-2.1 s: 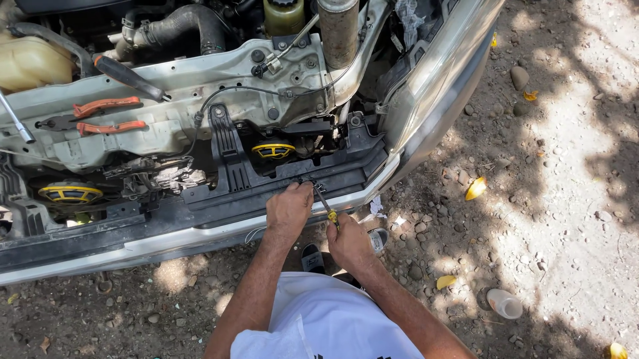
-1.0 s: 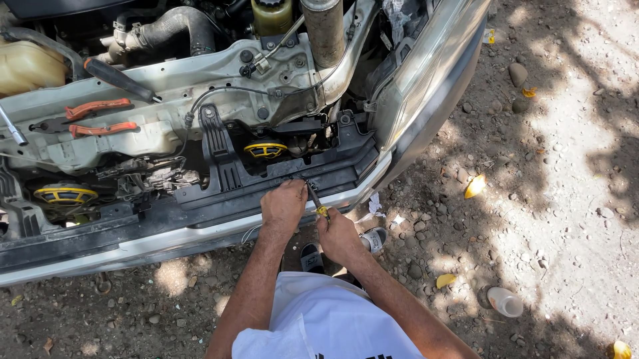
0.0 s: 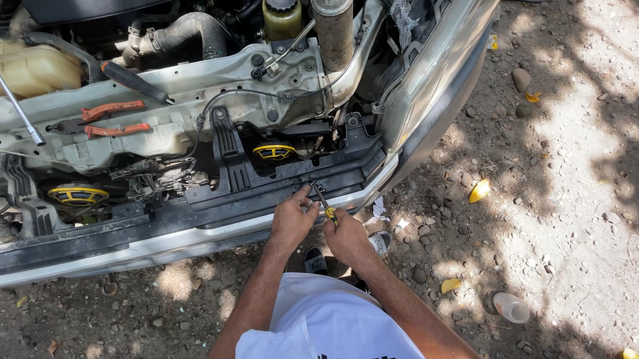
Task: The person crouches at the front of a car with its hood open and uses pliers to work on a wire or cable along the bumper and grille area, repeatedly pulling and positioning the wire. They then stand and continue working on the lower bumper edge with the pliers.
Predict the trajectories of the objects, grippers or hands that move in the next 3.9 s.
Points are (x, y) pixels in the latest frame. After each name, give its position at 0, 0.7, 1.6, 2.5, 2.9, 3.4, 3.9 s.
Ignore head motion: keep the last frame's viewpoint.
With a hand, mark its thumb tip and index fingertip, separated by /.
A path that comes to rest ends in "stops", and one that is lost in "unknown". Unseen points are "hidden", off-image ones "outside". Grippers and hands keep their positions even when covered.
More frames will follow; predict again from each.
yellow-handled needle-nose pliers: (329, 210) (332, 209) (326, 207) (342, 212) (335, 207) stops
thin metal wire: hidden hidden (308, 222) (304, 208) (300, 201) stops
left hand: (317, 205)/(307, 185) (318, 207)/(307, 187) (296, 172)/(315, 173) (305, 202)/(308, 199) (311, 198)/(311, 188) stops
right hand: (328, 222)/(335, 222) (334, 220)/(343, 214) (326, 217)/(323, 225) (340, 220)/(348, 219) (334, 215)/(341, 214) (336, 215)/(345, 213) (337, 213)/(348, 214)

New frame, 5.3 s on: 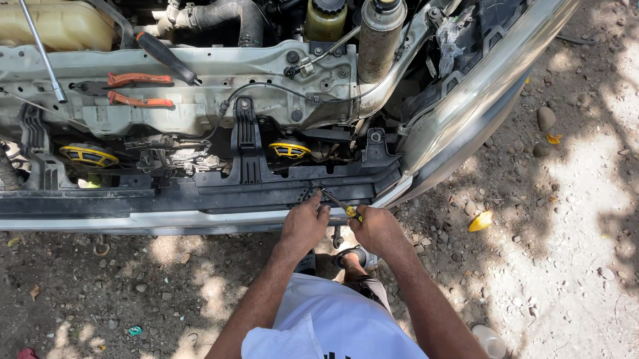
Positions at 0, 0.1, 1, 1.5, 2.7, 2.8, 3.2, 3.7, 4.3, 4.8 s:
yellow-handled needle-nose pliers: (349, 210) (351, 213) (342, 217) (338, 218) (323, 249) (323, 249) (323, 246) (324, 250) stops
left hand: (326, 209)/(316, 193) (329, 211)/(316, 192) (326, 213)/(317, 190) (322, 213)/(313, 189) (298, 237)/(313, 231) (297, 237)/(310, 230) (291, 226)/(297, 227) (294, 227)/(299, 227) (302, 227)/(306, 226) (296, 223)/(303, 223)
right hand: (351, 221)/(359, 216) (353, 224)/(361, 220) (340, 226)/(349, 224) (335, 226)/(345, 225) (322, 264)/(331, 259) (322, 262)/(330, 257) (323, 260)/(331, 256) (321, 265)/(331, 264) (324, 267)/(322, 276) (329, 257)/(322, 263)

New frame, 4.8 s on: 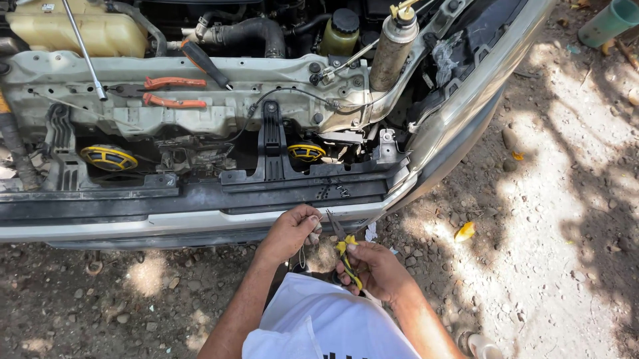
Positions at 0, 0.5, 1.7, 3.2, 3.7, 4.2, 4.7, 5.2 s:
yellow-handled needle-nose pliers: (345, 243) (351, 233) (345, 241) (336, 229) (330, 230) (331, 228) (329, 226) (336, 227)
thin metal wire: (312, 229) (308, 214) (305, 201) (308, 198) (307, 198) (308, 200) (308, 199) (316, 196)
left hand: (315, 219)/(321, 220) (312, 218)/(315, 220) (301, 202)/(304, 204) (305, 196)/(297, 199) (304, 198)/(296, 203) (304, 198)/(297, 203) (304, 198)/(296, 200) (313, 198)/(316, 198)
right hand: (352, 246)/(346, 253) (358, 235)/(348, 241) (347, 247)/(342, 250) (333, 236)/(331, 238) (330, 237)/(326, 242) (329, 236)/(327, 238) (326, 233)/(328, 237) (332, 238)/(342, 238)

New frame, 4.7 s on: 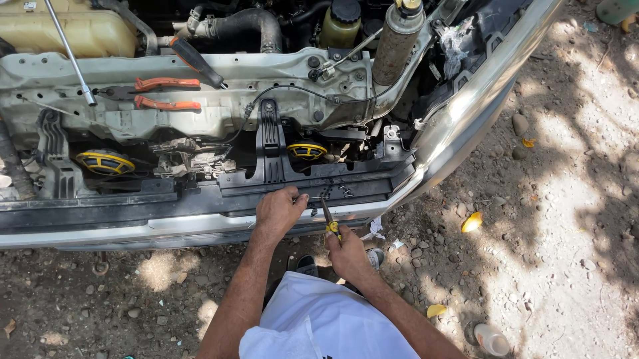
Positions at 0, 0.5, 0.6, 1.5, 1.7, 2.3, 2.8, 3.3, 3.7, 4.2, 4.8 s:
yellow-handled needle-nose pliers: (332, 226) (338, 230) (341, 231) (342, 239) (344, 239) (349, 242) (369, 251) (366, 255) (365, 253) (366, 250) (367, 238)
thin metal wire: (310, 198) (316, 198) (317, 198) (317, 211) (318, 211) (319, 213) (328, 220) (334, 223) (337, 233) (340, 235) (346, 231)
left hand: (305, 198)/(297, 200) (313, 200)/(317, 199) (312, 203)/(317, 202) (315, 216)/(320, 210) (317, 217)/(322, 211) (316, 215)/(321, 214) (329, 227)/(338, 211) (333, 228)/(341, 212) (335, 239)/(349, 226) (340, 236)/(345, 220) (349, 235)/(352, 218)
right hand: (329, 234)/(330, 237) (334, 241)/(345, 240) (337, 244)/(349, 243) (338, 251)/(342, 239) (339, 253)/(344, 246) (345, 257)/(354, 261) (363, 268)/(364, 266) (363, 267)/(362, 273) (364, 275)/(352, 260) (358, 268)/(356, 265) (355, 252)/(355, 235)

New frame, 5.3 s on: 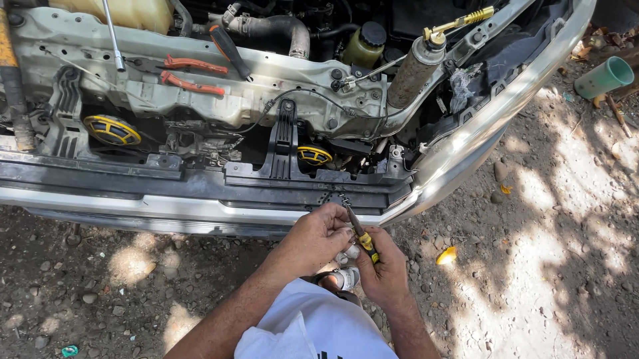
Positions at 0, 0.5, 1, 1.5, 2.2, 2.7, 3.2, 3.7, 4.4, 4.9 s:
yellow-handled needle-nose pliers: (363, 238) (362, 233) (363, 230) (350, 232) (338, 241) (339, 244) (340, 245) (346, 253) (360, 259) (347, 247)
thin metal wire: (347, 228) (346, 224) (347, 220) (334, 228) (320, 237) (309, 255) (313, 253) (306, 272) (309, 282) (299, 243)
left hand: (348, 232)/(351, 223) (348, 227)/(349, 217) (349, 225)/(350, 214) (336, 227)/(339, 217) (325, 235)/(334, 230) (324, 237)/(332, 231) (328, 235)/(335, 232) (325, 232)/(333, 236) (307, 241)/(313, 245) (314, 210)/(317, 212)
right hand: (354, 247)/(355, 231) (351, 242)/(353, 225) (357, 239)/(357, 220) (340, 247)/(343, 228) (325, 251)/(322, 242) (331, 265)/(328, 244) (328, 255)/(330, 245) (337, 263)/(337, 250) (365, 272)/(361, 254) (343, 262)/(345, 264)

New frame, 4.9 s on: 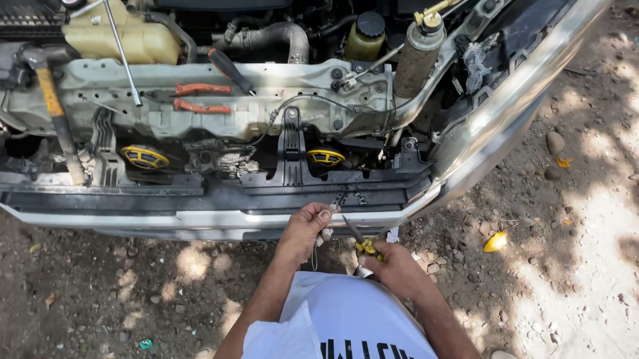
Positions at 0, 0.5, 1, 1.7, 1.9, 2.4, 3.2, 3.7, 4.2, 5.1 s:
yellow-handled needle-nose pliers: (363, 245) (350, 233) (351, 227) (356, 230) (353, 232) (353, 234) (354, 230) (354, 232) stops
thin metal wire: (316, 244) (310, 233) (313, 232) (325, 216) (325, 214) (327, 215) (281, 230) (328, 218) (330, 220) (288, 227)
left hand: (328, 211)/(332, 212) (318, 199)/(321, 200) (320, 199)/(323, 201) (331, 218)/(331, 206) (332, 217)/(331, 200) (332, 222)/(334, 201) (335, 225)/(334, 197) (337, 221)/(333, 202) (341, 223)/(334, 203) (337, 207)/(335, 201)
right hand: (360, 261)/(363, 262) (361, 257)/(353, 254) (358, 249)/(354, 251) (356, 250)/(353, 246) (351, 251)/(348, 248) (351, 252)/(352, 245) (353, 241)/(356, 242) (354, 245)/(355, 245) (356, 246)/(360, 242) (351, 251)/(347, 249)

